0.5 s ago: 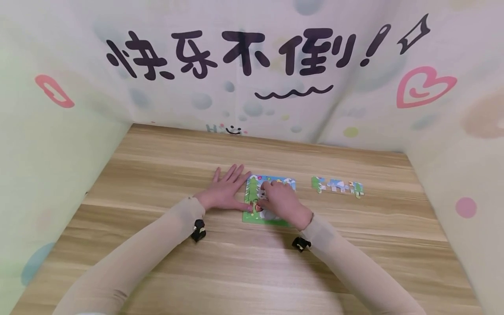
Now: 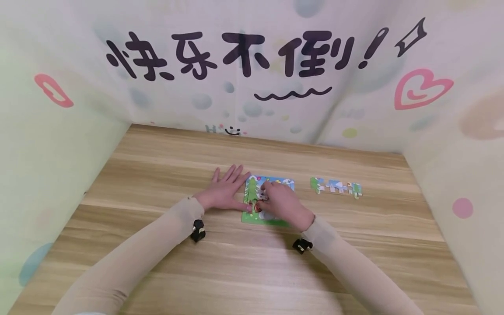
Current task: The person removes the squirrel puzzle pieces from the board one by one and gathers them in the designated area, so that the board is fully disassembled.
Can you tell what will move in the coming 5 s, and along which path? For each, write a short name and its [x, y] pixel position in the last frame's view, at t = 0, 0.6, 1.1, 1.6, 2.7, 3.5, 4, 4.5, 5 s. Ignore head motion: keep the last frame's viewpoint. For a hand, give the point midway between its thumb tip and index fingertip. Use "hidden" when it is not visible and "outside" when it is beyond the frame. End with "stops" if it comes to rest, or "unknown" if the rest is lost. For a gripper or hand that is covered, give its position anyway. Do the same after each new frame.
puzzle piece with green tree and squirrel cheek: [254, 197] [278, 198] [311, 201] [318, 201] stops
right hand: [259, 198] [281, 200] [313, 204] [322, 205] stops

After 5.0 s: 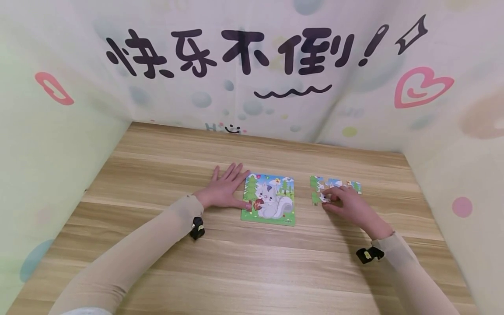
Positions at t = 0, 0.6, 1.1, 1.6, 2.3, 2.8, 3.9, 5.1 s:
right hand: [322, 201] [321, 201] [316, 195] [280, 197] [268, 197] stops

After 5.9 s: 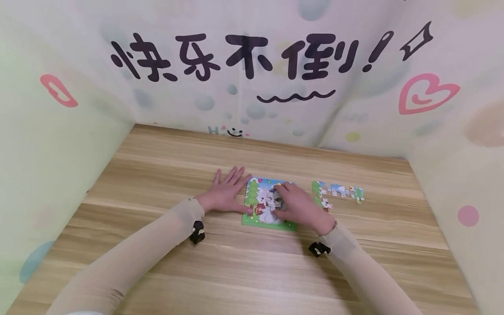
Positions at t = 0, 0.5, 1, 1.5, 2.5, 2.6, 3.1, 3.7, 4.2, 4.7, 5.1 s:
puzzle piece with white squirrel face: [273, 201] [283, 203] [313, 208] [339, 211] [356, 234] [356, 233] [350, 221] [349, 215] [345, 215] [341, 211] [341, 209]
right hand: [273, 200] [283, 202] [312, 207] [339, 210] [356, 234] [357, 233] [354, 229] [353, 216] [347, 216] [343, 211] [344, 211]

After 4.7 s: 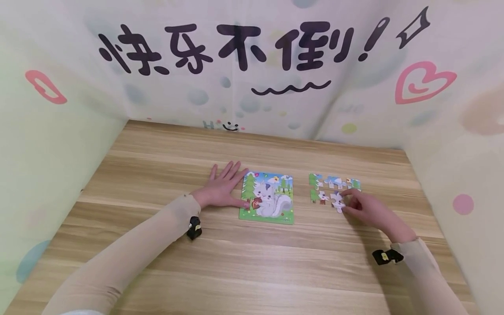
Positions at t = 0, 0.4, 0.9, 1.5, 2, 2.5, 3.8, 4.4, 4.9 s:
right hand: [340, 203] [341, 203] [341, 202] [325, 199] [293, 198] [279, 199] stops

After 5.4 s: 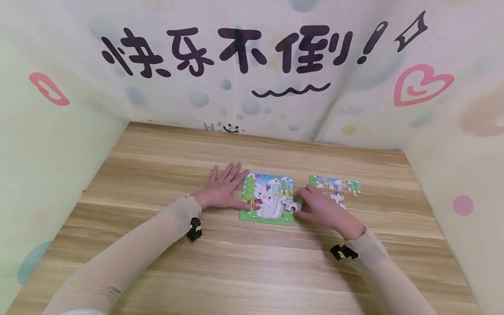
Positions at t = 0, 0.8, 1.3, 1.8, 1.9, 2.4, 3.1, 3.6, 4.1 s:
puzzle piece with white squirrel tail: [291, 206] [339, 204] [357, 205] stops
right hand: [294, 207] [339, 207] [358, 206] [358, 207] [358, 208] [361, 208] [360, 205] [329, 201] [279, 204]

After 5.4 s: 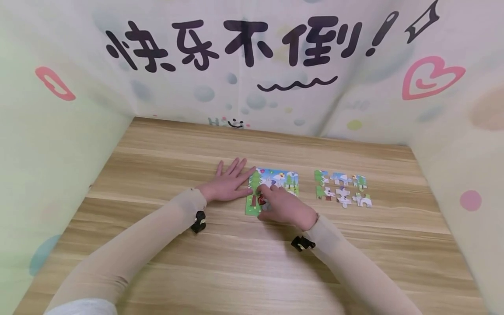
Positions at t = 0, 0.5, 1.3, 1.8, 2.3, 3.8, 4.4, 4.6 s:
corner puzzle piece with tree trunk and grass: [254, 205] [254, 204] [254, 205] [254, 204] [266, 205] [325, 215] stops
right hand: [257, 204] [255, 206] [256, 204] [255, 206] [267, 207] [327, 219] stops

